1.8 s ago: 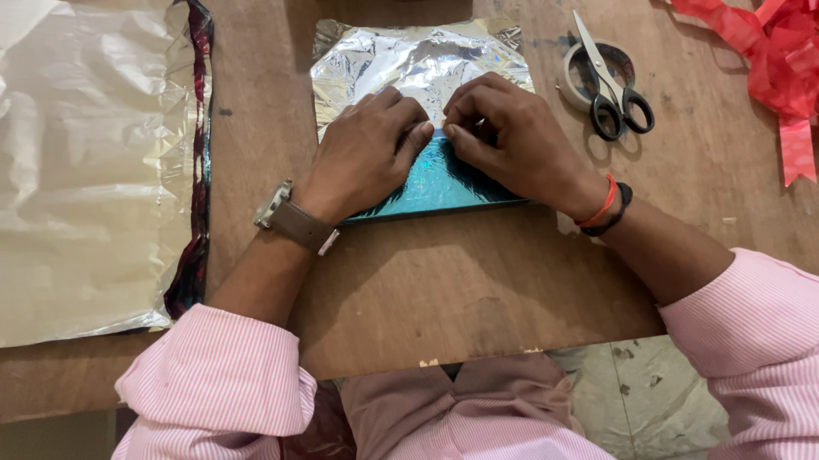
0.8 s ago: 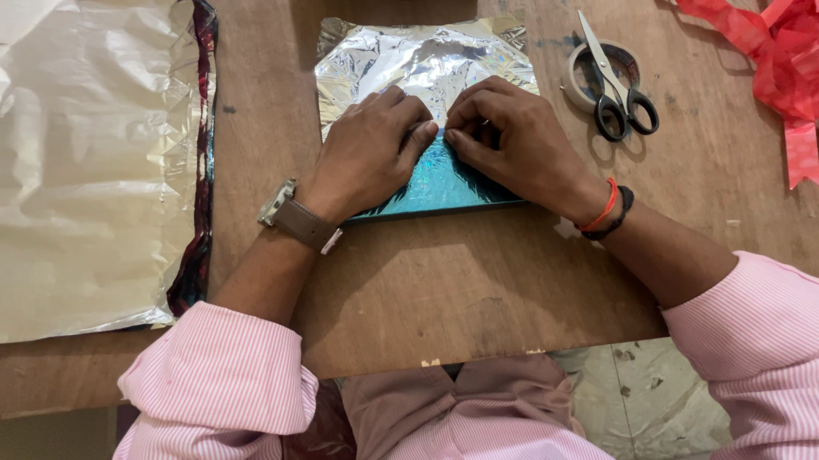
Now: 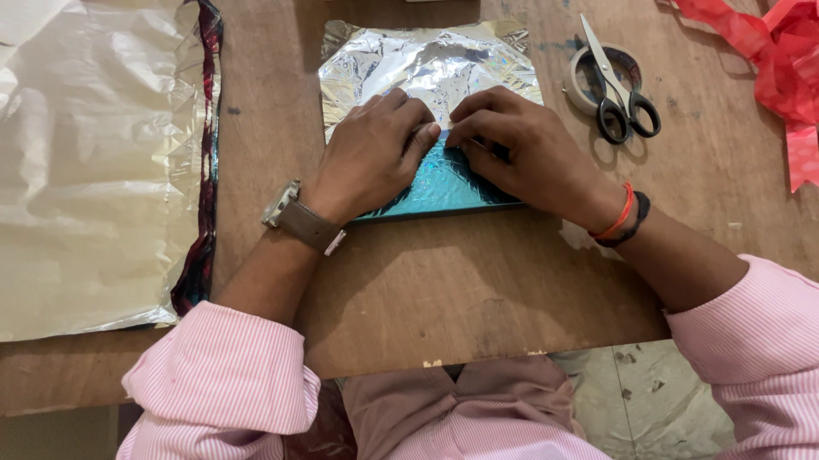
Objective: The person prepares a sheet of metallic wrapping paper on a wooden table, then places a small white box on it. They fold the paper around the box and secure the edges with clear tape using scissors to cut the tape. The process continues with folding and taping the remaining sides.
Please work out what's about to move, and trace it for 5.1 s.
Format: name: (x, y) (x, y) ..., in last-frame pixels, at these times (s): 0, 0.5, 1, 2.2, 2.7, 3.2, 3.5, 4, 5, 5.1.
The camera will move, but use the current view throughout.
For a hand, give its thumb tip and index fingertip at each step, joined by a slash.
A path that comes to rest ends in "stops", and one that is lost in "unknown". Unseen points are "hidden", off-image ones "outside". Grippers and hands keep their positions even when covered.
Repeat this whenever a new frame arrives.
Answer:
right hand: (463, 151)/(454, 140) (467, 152)/(459, 145) (474, 153)/(447, 134) (475, 156)/(441, 128) (480, 159)/(449, 124) (443, 97)/(420, 75) (434, 98)/(419, 73) (424, 46)/(426, 19) (418, 36)/(438, 24) (417, 30)/(434, 17)

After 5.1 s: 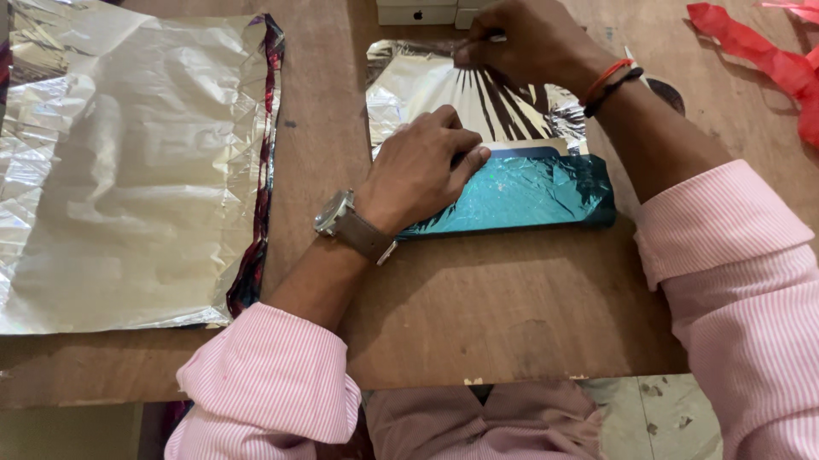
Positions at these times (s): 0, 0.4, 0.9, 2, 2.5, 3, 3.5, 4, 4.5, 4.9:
blue and silver foil wrapping paper with a small box inside: (486, 141) (487, 131) (495, 134) (502, 147) (509, 138) (515, 137) (507, 139) (501, 140) (505, 140) (498, 139)
left hand: (487, 152)/(472, 156) (489, 151)/(477, 135) (488, 146)/(488, 134) (505, 198)/(489, 149) (510, 192)/(491, 146) (513, 200)/(451, 127) (466, 139)/(409, 78) (435, 152)/(440, 140) (424, 152)/(421, 141) (356, 112)/(375, 84)
right hand: (458, 58)/(474, 47) (490, 47)/(510, 37) (498, 59)/(519, 47) (513, 124)/(535, 115) (520, 152)/(532, 143) (527, 177)/(519, 168) (525, 183)/(512, 170) (527, 179)/(510, 168) stops

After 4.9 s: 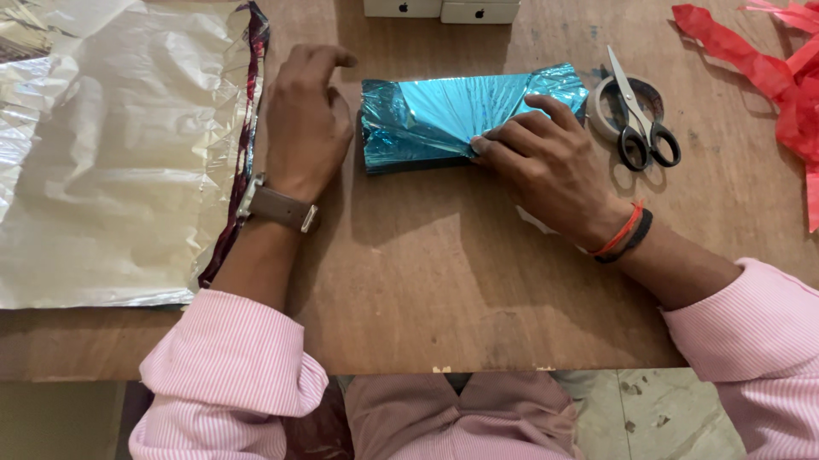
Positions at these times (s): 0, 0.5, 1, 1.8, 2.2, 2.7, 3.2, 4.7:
left hand: (332, 85)/(351, 57) (362, 93)/(373, 82) (369, 69)/(364, 51) (457, 150)/(461, 133) (455, 150)/(463, 132) (457, 147)/(461, 131) (455, 147)/(462, 131) (449, 151)/(461, 122)
right hand: (493, 155)/(480, 146) (494, 156)/(479, 147) (504, 158)/(478, 146) (493, 147)/(504, 129) (609, 61)/(587, 47) (585, 81)/(581, 72) (572, 108)/(571, 62) (509, 151)/(496, 128)

